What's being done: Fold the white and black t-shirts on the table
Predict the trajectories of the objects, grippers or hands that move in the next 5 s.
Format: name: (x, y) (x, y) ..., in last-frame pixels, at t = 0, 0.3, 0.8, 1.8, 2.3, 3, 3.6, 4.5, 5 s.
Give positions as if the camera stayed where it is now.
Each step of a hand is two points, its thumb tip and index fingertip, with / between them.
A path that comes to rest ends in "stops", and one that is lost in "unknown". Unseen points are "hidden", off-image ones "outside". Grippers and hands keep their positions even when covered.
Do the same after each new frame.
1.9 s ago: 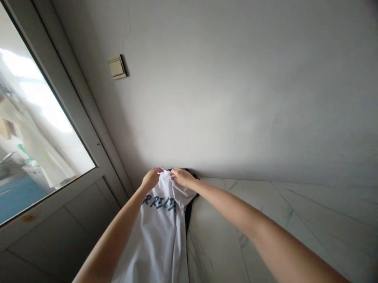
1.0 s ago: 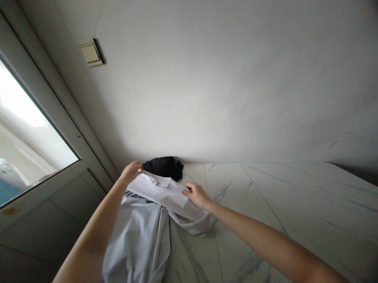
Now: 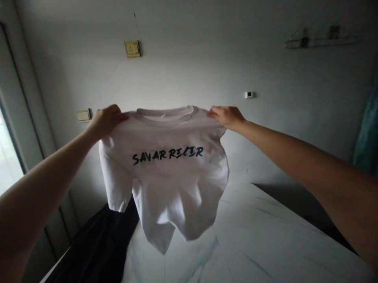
white t-shirt with dark lettering: (168, 177) (177, 158) (183, 170) (194, 198) (200, 212) (204, 236) (191, 240) (188, 241) (184, 231)
left hand: (129, 119)/(122, 121) (135, 110)/(129, 112) (138, 124)/(133, 130) (152, 146)/(147, 151) (155, 162)/(153, 163) (188, 190)/(189, 190) (190, 211)/(185, 210) (180, 213)/(182, 212) (146, 190)/(141, 195)
right hand: (207, 113)/(212, 117) (223, 106)/(224, 110) (222, 113)/(231, 119) (231, 135)/(237, 138) (238, 150)/(240, 153) (202, 190)/(203, 194) (190, 207)/(194, 218) (184, 216)/(183, 215) (208, 193)/(209, 192)

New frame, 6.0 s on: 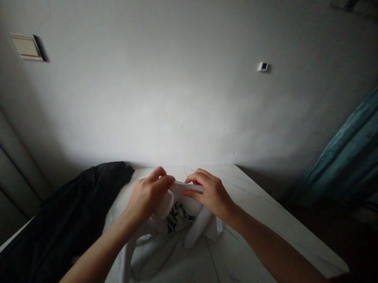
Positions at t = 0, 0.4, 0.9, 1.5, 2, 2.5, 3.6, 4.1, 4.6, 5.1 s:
white t-shirt with dark lettering: (174, 216) (174, 217) (167, 202) (166, 198) (170, 205) (173, 194) (163, 146) (165, 212) (171, 215) (168, 211)
left hand: (169, 181)/(173, 182) (169, 191)/(176, 185) (141, 162)/(136, 167) (124, 157)/(119, 160) (124, 161)/(120, 168) (127, 136)/(125, 139) (97, 63)/(100, 79) (137, 171)/(136, 179) (145, 171)/(143, 176) (146, 170)/(144, 173)
right hand: (181, 189)/(186, 186) (193, 192)/(188, 188) (210, 150)/(207, 151) (212, 156)/(205, 156) (211, 157)/(210, 161) (212, 130)/(212, 136) (230, 80)/(230, 91) (204, 174)/(204, 178) (193, 169)/(195, 172) (189, 169)/(192, 171)

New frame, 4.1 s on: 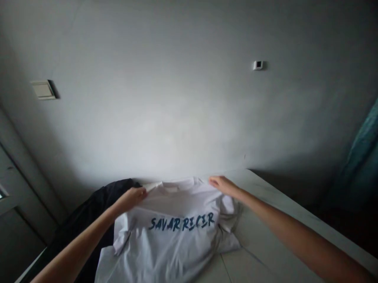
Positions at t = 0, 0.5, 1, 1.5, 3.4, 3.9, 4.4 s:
white t-shirt with dark lettering: (174, 234) (182, 237) (180, 230) (180, 227) (177, 213) (174, 215) (174, 215)
left hand: (142, 189)/(142, 197) (152, 188)/(150, 192) (153, 186)/(152, 188) (154, 185)/(155, 184) (140, 217)/(133, 211) (133, 221)/(134, 215) (140, 227)/(139, 225)
right hand: (212, 186)/(214, 191) (201, 180)/(204, 184) (198, 179)/(201, 181) (196, 178)/(198, 176) (208, 209)/(211, 205) (221, 192)/(220, 195) (206, 218)/(214, 205)

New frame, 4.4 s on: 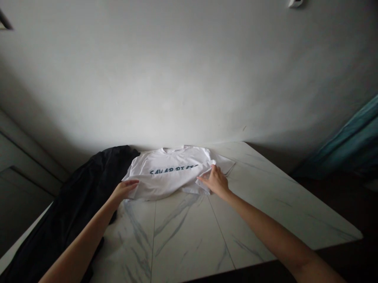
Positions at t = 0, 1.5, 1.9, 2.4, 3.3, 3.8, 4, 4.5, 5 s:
white t-shirt with dark lettering: (171, 176) (180, 210) (180, 207) (178, 193) (183, 190) (183, 190) (183, 190) (184, 199) (184, 206)
right hand: (200, 178)/(208, 169) (215, 199)/(211, 197) (198, 180)/(196, 171) (207, 150)/(209, 149) (211, 149)/(214, 147) (191, 153)/(190, 149) (189, 154)/(190, 148) (203, 169)/(201, 162) (230, 177)/(228, 173)

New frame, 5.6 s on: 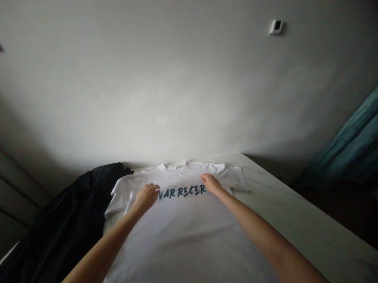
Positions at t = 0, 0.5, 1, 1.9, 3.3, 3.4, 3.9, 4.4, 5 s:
white t-shirt with dark lettering: (182, 224) (181, 206) (181, 209) (185, 209) (178, 214) (177, 213) (177, 220) (181, 231) (182, 235)
left hand: (155, 190)/(157, 189) (164, 165)/(161, 165) (163, 164)/(163, 163) (190, 169)/(190, 162) (155, 176)/(156, 170) (153, 177)/(155, 171) (148, 179)/(150, 173) (152, 189)/(152, 181) (149, 218)/(150, 205)
right hand: (203, 178)/(199, 177) (185, 162)/(185, 160) (186, 160)/(186, 161) (187, 170)/(188, 162) (157, 172)/(155, 168) (153, 173)/(153, 168) (152, 176)/(153, 170) (202, 180)/(203, 172) (208, 204)/(207, 193)

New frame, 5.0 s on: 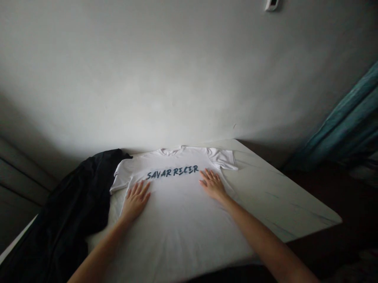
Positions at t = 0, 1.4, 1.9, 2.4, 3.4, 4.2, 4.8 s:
white t-shirt with dark lettering: (177, 206) (177, 207) (176, 207) (176, 204) (176, 191) (179, 200) (179, 200)
left hand: (149, 194)/(149, 183) (162, 202)/(164, 189) (175, 229)/(177, 211) unknown
right hand: (200, 181)/(200, 173) (190, 194)/(191, 182) (182, 220)/(181, 202) (209, 214)/(206, 199) (197, 154)/(197, 148) (174, 162)/(173, 156) (196, 171)/(195, 165)

